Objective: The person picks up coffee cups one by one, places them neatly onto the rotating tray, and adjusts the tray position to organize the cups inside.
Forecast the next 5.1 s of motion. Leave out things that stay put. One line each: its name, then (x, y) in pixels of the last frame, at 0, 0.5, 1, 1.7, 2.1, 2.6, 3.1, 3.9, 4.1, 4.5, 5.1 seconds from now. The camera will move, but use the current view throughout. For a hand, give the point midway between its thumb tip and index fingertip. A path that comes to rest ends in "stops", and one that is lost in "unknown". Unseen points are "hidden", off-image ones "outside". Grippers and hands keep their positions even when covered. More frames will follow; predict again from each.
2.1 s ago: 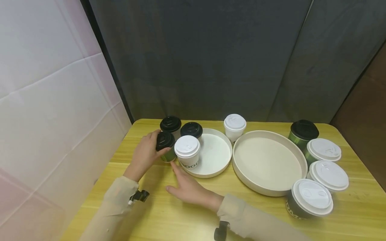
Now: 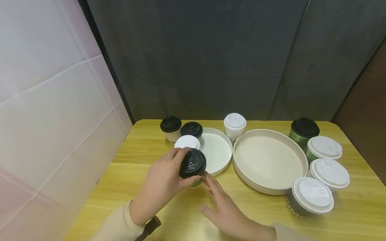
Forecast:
green coffee cup with black lid: (193, 168) (209, 158) (214, 148) (214, 152) (213, 155) (214, 155) (214, 155) (212, 155) (212, 155) (212, 155) (209, 156)
left hand: (187, 162) (203, 154) (208, 143) (207, 148) (207, 150) (207, 151) (206, 150) (201, 173) (200, 178) (198, 182) (194, 182)
right hand: (194, 185) (209, 176) (214, 163) (213, 164) (213, 165) (214, 166) (215, 166) (220, 165) (219, 168) (219, 172) unknown

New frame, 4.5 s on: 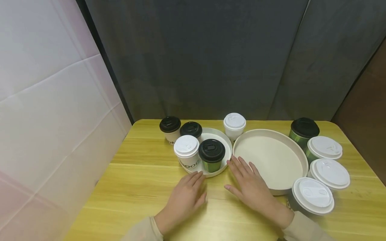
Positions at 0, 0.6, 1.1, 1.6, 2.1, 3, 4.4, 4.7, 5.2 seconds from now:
green coffee cup with black lid: (212, 155) (208, 156) (201, 157) (196, 156) (192, 155) (190, 154) (186, 151) (185, 149) (184, 148)
white coffee cup with white lid: (188, 152) (186, 150) (183, 144) (183, 139) (185, 135) (185, 134) (189, 130) (192, 130) (192, 129)
brown coffee cup with black lid: (192, 133) (194, 132) (198, 132) (202, 131) (205, 130) (206, 130) (211, 132) stops
left hand: (197, 182) (193, 182) (185, 181) (178, 177) (173, 172) (191, 183) (191, 188) (187, 186) (185, 180)

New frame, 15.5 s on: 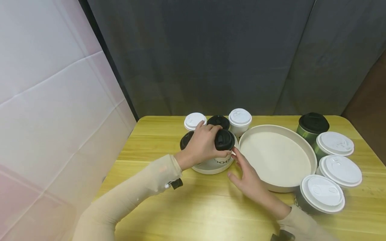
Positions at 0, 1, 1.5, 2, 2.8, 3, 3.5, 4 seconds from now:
left hand: (216, 140) (214, 146) (213, 145) (216, 143) (226, 172) (230, 181) (245, 181) (266, 192)
right hand: (223, 159) (219, 164) (220, 164) (223, 162) (235, 176) (239, 180) (253, 181) (286, 189)

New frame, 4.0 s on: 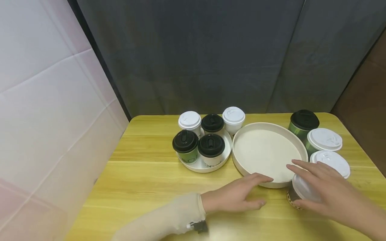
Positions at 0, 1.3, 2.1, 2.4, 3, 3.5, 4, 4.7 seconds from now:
black coffee cup with white lid: (308, 190) (308, 191) (311, 193) (312, 190) (302, 177) (288, 164) (272, 156) (258, 153)
left hand: (260, 188) (278, 202) (282, 200) (282, 197) (276, 184) (265, 172) (252, 164) (241, 160)
right hand: (279, 185) (293, 191) (291, 190) (291, 186) (284, 173) (271, 160) (257, 152) (243, 148)

